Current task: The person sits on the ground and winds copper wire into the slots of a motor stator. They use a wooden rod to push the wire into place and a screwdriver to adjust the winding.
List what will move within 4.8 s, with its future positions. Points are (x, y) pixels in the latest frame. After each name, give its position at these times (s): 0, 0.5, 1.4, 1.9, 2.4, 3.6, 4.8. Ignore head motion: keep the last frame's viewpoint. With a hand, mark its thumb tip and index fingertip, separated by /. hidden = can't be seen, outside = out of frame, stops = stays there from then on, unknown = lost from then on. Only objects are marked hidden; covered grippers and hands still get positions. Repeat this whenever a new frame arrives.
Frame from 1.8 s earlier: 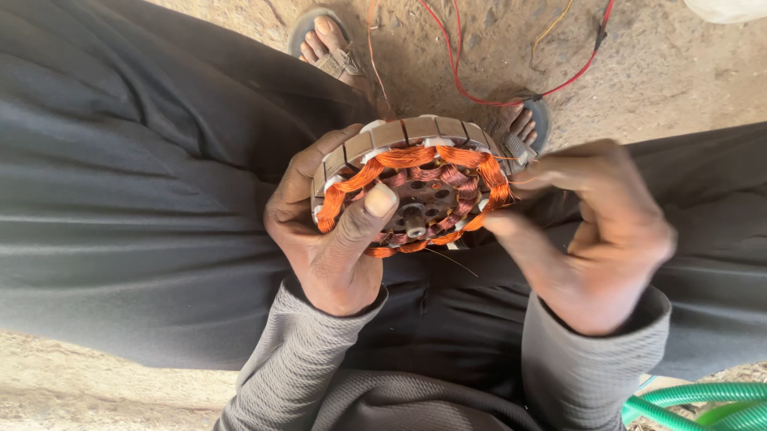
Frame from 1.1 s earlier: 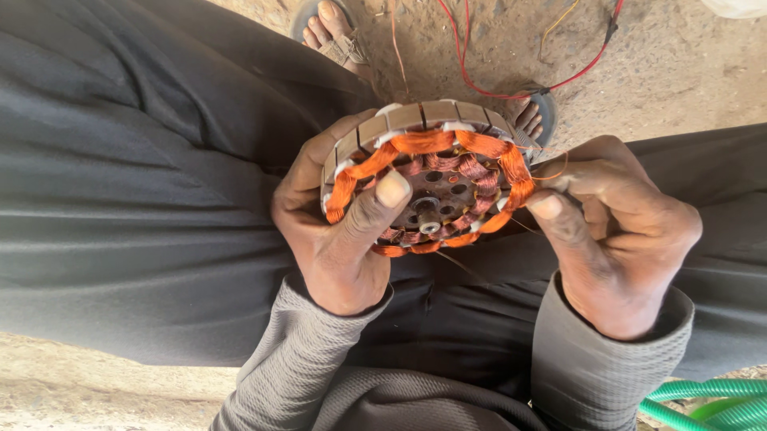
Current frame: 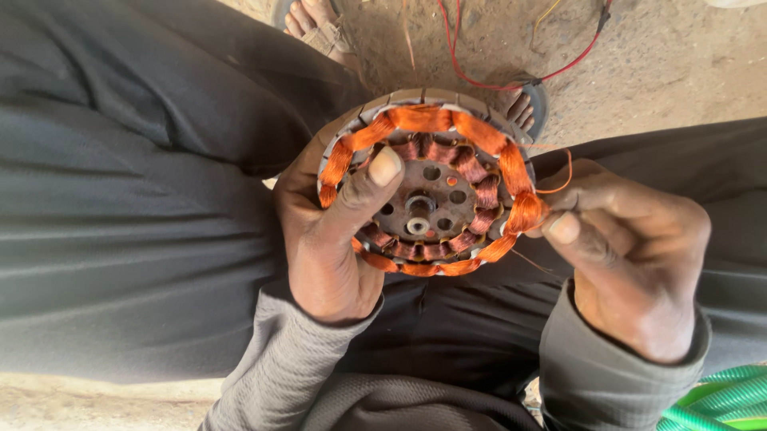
left hand: (387, 167)/(387, 125) (398, 161)/(393, 117) (393, 156)/(399, 115) (398, 157)/(400, 115) (402, 156)/(399, 113) unknown
right hand: (554, 220)/(543, 201) (546, 225)/(536, 211) (550, 217)/(559, 180) (554, 223)/(556, 192) (523, 213)/(538, 174) (537, 221)/(544, 199) (520, 210)/(539, 190)

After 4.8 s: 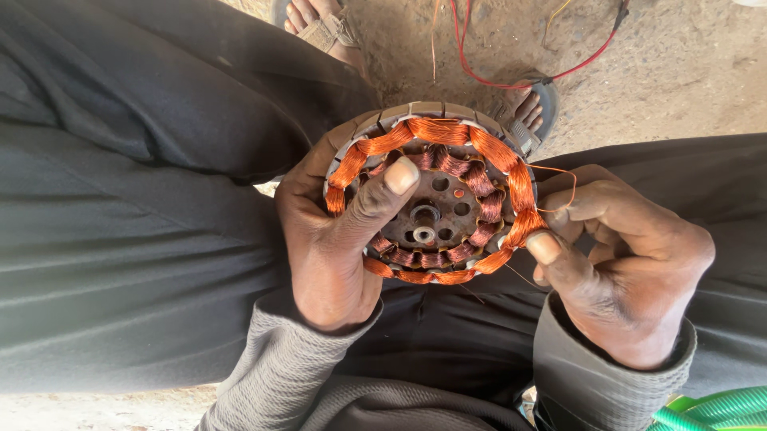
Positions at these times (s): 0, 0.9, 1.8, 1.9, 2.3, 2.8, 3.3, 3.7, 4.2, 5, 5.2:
motor stator with copper windings and shaft: (433, 195) (432, 197) (435, 204) (429, 201) (419, 184) (429, 194) (427, 197) (439, 195) (442, 217) (450, 214) (452, 213)
left hand: (404, 176)/(396, 131) (398, 173)/(398, 127) (407, 182)/(402, 126) (409, 184)/(400, 126) (407, 198)/(374, 133) (427, 207)/(389, 132) (420, 203)/(389, 127) (426, 200)/(398, 131) (431, 216)/(419, 136) (439, 217)/(434, 144) (440, 215)/(433, 141)
right hand: (532, 234)/(553, 212) (547, 242)/(558, 213) (537, 247)/(554, 223) (532, 239)/(551, 215) (530, 218)/(536, 204) (511, 209)/(535, 199) (515, 204)/(550, 199) (543, 212)/(571, 201) (556, 262)/(570, 210) (566, 248)/(576, 211) (561, 243)/(581, 202)

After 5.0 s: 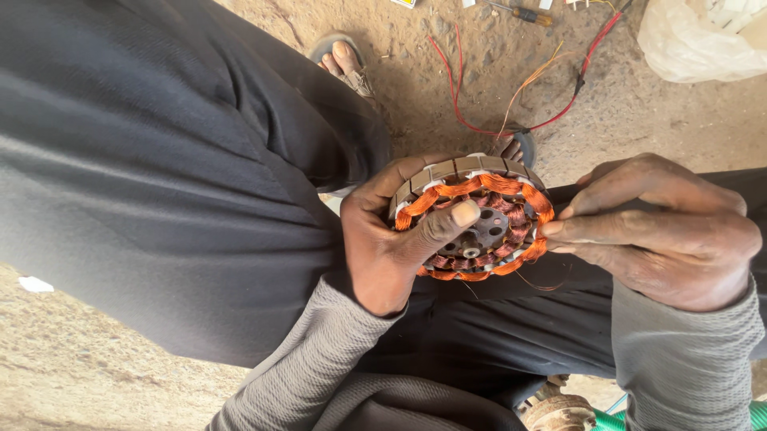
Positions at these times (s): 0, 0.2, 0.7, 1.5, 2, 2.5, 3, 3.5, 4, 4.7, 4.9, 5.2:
motor stator with copper windings and shaft: (471, 218) (472, 218) (472, 217) (478, 221) (480, 225) (486, 224) (489, 226) (492, 241) (492, 239) (491, 241) (492, 237) (481, 227)
left hand: (470, 211)/(460, 165) (471, 210)/(459, 163) (473, 211)/(462, 161) (492, 234)/(474, 174) (487, 249)/(470, 185) (495, 252)/(475, 193) (493, 253)/(478, 190) (506, 270)/(498, 205) (506, 267)/(500, 208) (508, 272)/(497, 210) (504, 265)/(494, 203) (471, 223)/(464, 169)
right hand: (557, 247)/(564, 215) (553, 245)/(566, 210) (548, 234)/(568, 211) (547, 232)/(552, 189) (522, 250)/(562, 216) (523, 252)/(563, 234) (540, 253)/(580, 241) (560, 278)/(544, 268) (535, 283)/(536, 254) (538, 252)/(568, 235) (526, 236)/(561, 226) (751, 221)/(687, 215)

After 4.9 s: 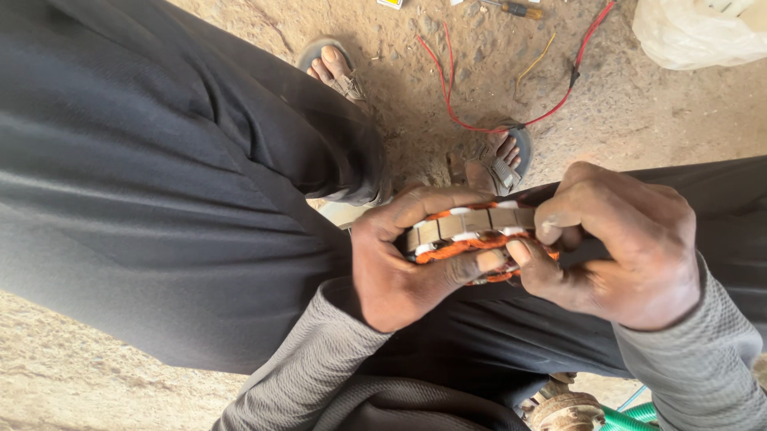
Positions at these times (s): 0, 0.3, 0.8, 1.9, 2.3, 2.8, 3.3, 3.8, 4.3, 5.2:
motor stator with copper windings and shaft: (482, 238) (469, 229) (488, 261) (516, 277) (484, 252) (481, 255) (467, 239) (457, 248) (459, 253) (441, 231)
left hand: (493, 266)/(482, 203) (456, 226)/(451, 170) (474, 250)/(483, 200) (425, 206)/(507, 195) (405, 213)/(481, 189) (410, 225)/(490, 187) (414, 233)/(463, 190) (405, 216)/(461, 183) (462, 256)/(453, 187) (474, 252)/(416, 172)
right hand: (517, 235)/(552, 225) (746, 216)/(681, 210) (596, 193)/(535, 168) outside/(591, 428) (458, 347)/(483, 322) (430, 320)/(450, 311) (432, 293)/(452, 278) (431, 307)/(454, 301) (490, 324)/(491, 312) (499, 293)/(502, 280)

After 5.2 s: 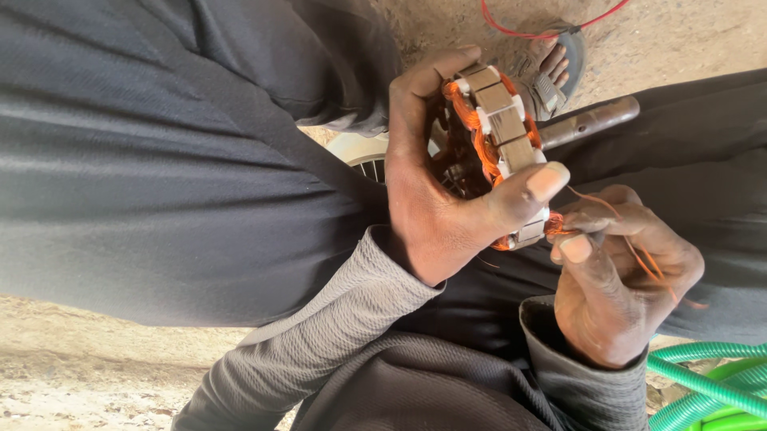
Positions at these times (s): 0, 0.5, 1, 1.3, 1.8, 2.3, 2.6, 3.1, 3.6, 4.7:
motor stator with copper windings and shaft: (500, 159) (496, 158) (486, 179) (483, 178) (489, 183) (490, 188) (498, 199) (501, 205) (514, 218) (505, 204)
left hand: (557, 186)/(468, 73) (557, 207)/(464, 78) (430, 170)/(478, 92) (431, 164)/(481, 91) (426, 180)/(486, 98) (424, 179)/(496, 101) (423, 195)/(514, 107) (417, 205)/(518, 117) (453, 227)/(539, 128) (415, 204)/(523, 123)
right hand: (572, 240)/(575, 223) (519, 262)/(559, 258) (481, 296)/(507, 283) (449, 285)/(466, 281) (466, 288)/(486, 283) (450, 290)/(464, 287) (448, 294)/(460, 292) (448, 298)/(458, 300) (419, 299)/(416, 306) (461, 284)/(484, 269)

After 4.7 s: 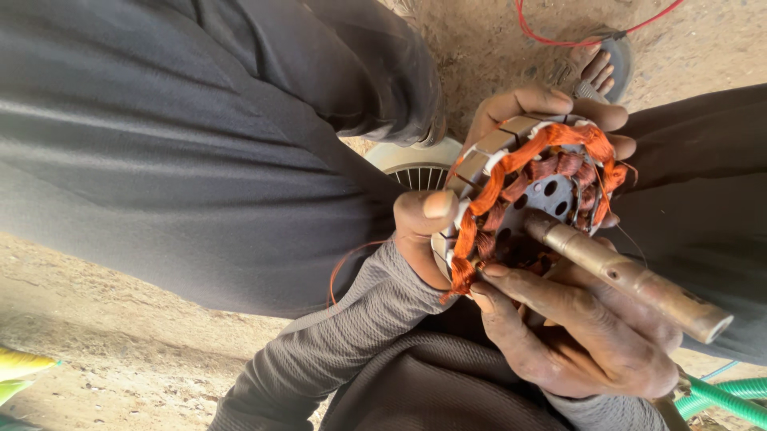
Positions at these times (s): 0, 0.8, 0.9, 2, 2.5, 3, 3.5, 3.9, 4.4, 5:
motor stator with copper windings and shaft: (527, 204) (532, 212) (532, 212) (533, 213) (526, 211) (527, 214) (539, 235) (501, 189) (509, 189) (507, 182)
left hand: (437, 201)/(548, 127) (453, 212)/(550, 131) (454, 210)/(550, 132) (450, 204)/(552, 126) (441, 198)/(544, 129) (440, 206)/(548, 138) (434, 238)/(556, 160) (465, 205)/(494, 108) (491, 192)/(498, 112) (516, 183)/(496, 100)
right hand: (486, 281)/(508, 266) (492, 278)/(516, 264) (492, 275)/(516, 262) (486, 297)/(500, 272) (462, 292)/(469, 294) (456, 296)/(458, 294) (435, 277)/(456, 285) (476, 293)/(529, 267) (544, 247)/(543, 241) (542, 229)/(558, 212)

